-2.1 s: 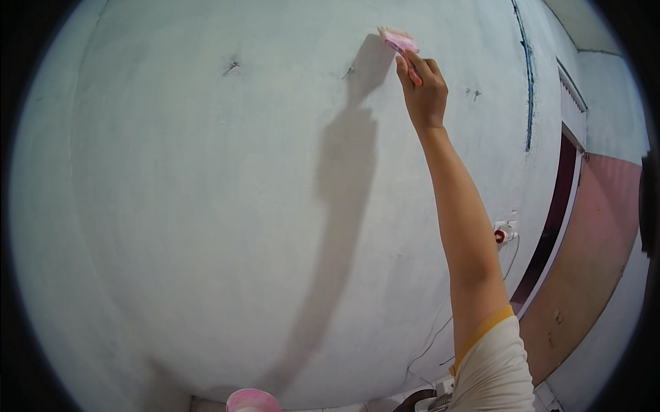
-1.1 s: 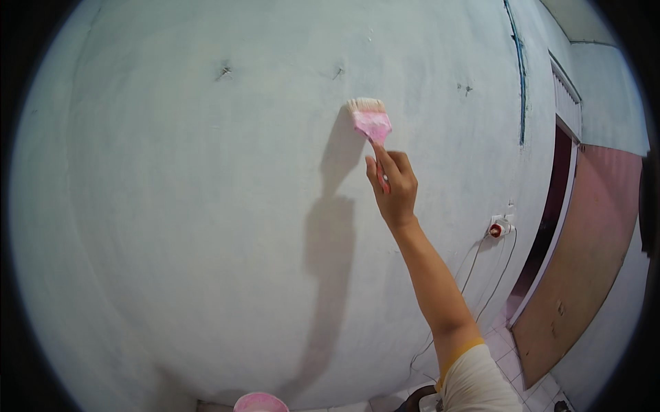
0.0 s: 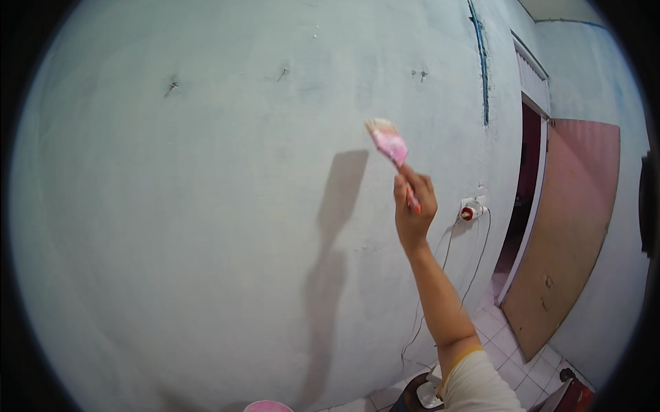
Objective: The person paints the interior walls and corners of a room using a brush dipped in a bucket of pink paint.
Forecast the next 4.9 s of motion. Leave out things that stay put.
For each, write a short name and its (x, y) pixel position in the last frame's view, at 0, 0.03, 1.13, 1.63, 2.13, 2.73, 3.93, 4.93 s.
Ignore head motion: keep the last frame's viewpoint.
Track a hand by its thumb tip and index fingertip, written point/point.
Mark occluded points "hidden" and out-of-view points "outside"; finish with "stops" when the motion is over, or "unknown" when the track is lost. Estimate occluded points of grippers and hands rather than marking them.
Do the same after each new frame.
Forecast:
pink paintbrush: (393, 148) (395, 139) (404, 68) (374, 118) (417, 92) (364, 162) outside outside
pink paint bucket: (268, 408) (269, 408) (279, 403) (281, 400) (282, 396) (286, 410) outside outside
right hand: (399, 179)/(405, 168) (402, 168)/(408, 156) (411, 94)/(416, 83) (390, 158)/(377, 146) (421, 133)/(413, 118) (383, 204)/(373, 195) (308, 407)/(302, 407) outside

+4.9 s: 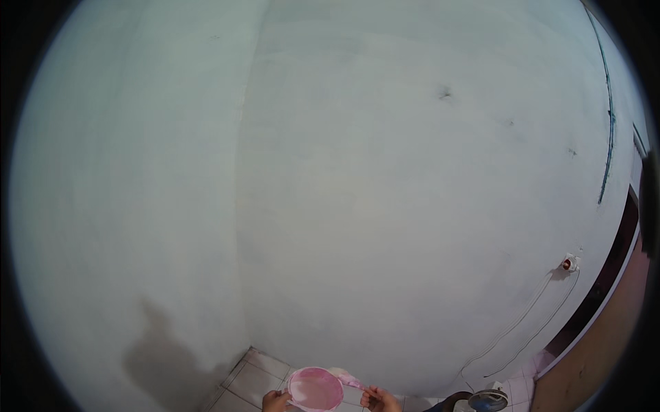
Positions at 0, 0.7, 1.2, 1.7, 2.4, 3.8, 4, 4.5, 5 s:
pink paintbrush: (349, 380) (288, 134) (300, 29) (319, 19) (316, 19) (411, 28) (422, 46) (425, 48) (422, 58)
pink paint bucket: (315, 390) (222, 342) (219, 319) hidden hidden hidden hidden hidden hidden
left hand: (288, 391)/(287, 393) (205, 355)/(206, 357) (212, 348)/(211, 352) (225, 347)/(229, 356) (210, 355)/(213, 359) (308, 328)/(309, 336) (325, 321)/(325, 329) (356, 322)/(351, 330) (367, 313)/(363, 321)
right hand: (380, 391)/(369, 390) (298, 160)/(299, 151) (302, 44)/(304, 36) (318, 28)/(322, 25) (314, 26)/(317, 25) (415, 39)/(411, 32) (423, 55)/(419, 49) (431, 57)/(427, 51) (425, 66)/(422, 61)

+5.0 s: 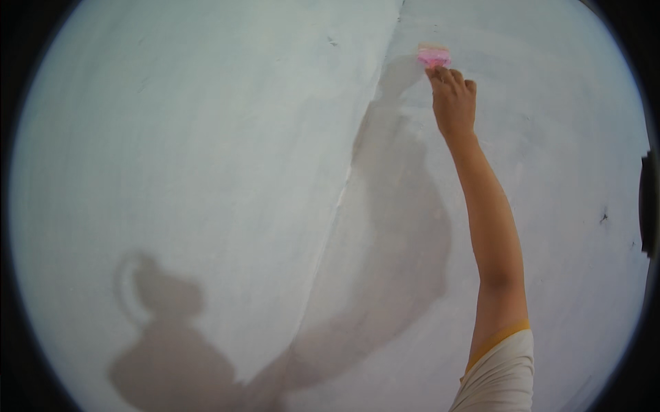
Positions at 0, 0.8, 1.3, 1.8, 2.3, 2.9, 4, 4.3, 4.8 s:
pink paintbrush: (434, 59) outside outside hidden hidden hidden hidden hidden hidden
right hand: (447, 82)/(437, 68) (479, 15)/(467, 2) outside unknown

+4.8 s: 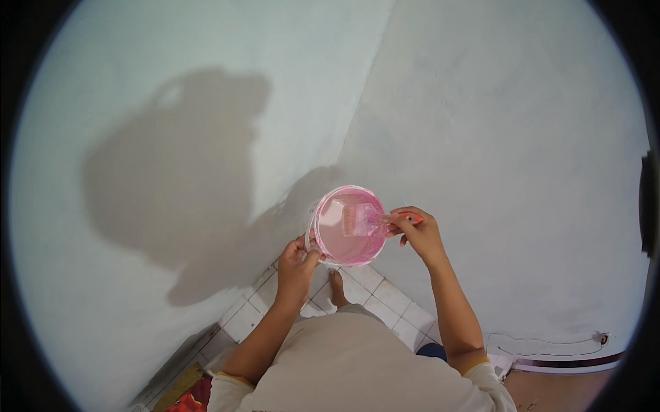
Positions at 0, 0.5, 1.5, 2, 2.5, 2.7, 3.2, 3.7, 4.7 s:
left hand: (318, 250)/(316, 243) (320, 241)/(317, 234) (256, 320)/(258, 320) (268, 328)/(267, 330) (276, 321)/(275, 321) (268, 317)/(267, 317) (273, 318)/(271, 317) (280, 329)/(277, 326) (245, 402)/(244, 391)
right hand: (397, 215)/(393, 216) (420, 235)/(410, 235) unknown

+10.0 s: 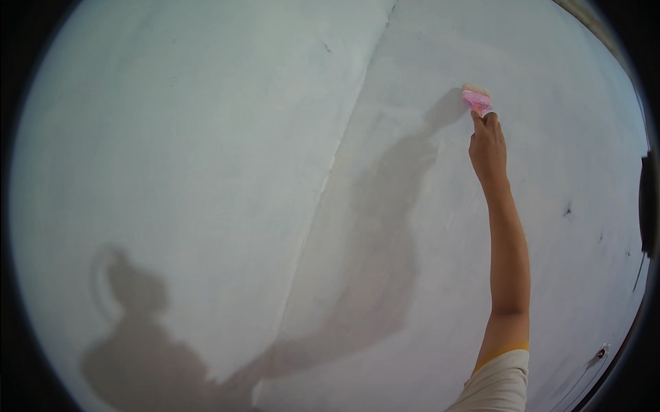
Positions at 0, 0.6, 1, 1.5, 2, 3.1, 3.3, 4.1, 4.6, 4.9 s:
pink paintbrush: (478, 102) outside hidden (417, 228) (400, 253) (445, 167) (440, 172) (421, 190) (295, 356) (294, 382)
pink paint bucket: hidden hidden hidden hidden (291, 298) (298, 368) (280, 374) (266, 383) (263, 389) (292, 385)
right hand: (480, 129)/(476, 109) outside unknown

